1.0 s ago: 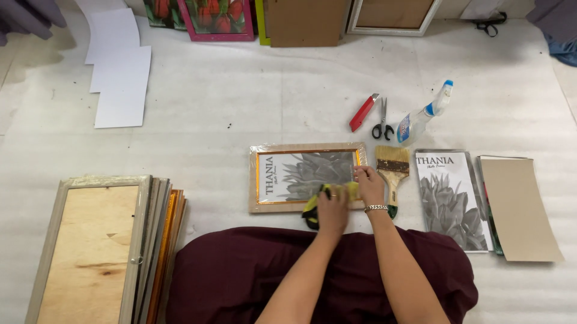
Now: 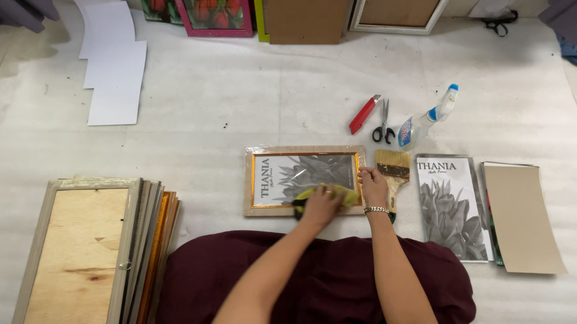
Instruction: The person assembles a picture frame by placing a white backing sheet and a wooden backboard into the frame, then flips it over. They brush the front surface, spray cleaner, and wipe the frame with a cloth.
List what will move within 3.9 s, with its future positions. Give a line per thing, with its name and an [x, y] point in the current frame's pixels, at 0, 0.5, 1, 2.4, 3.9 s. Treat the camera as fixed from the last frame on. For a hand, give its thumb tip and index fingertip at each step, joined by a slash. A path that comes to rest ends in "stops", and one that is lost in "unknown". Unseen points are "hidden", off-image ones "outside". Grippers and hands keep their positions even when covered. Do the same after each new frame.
yellow and black cleaning cloth: [323, 199] [271, 192] [298, 191] [330, 182] [263, 158]
left hand: [340, 200]/[344, 192] [286, 198]/[289, 183] [315, 193]/[315, 178] [352, 183]/[360, 173] [275, 156]/[272, 140]
right hand: [364, 173]/[359, 170] [356, 179]/[363, 176] [351, 176]/[363, 172] [361, 171]/[370, 169] [362, 170]/[365, 169]

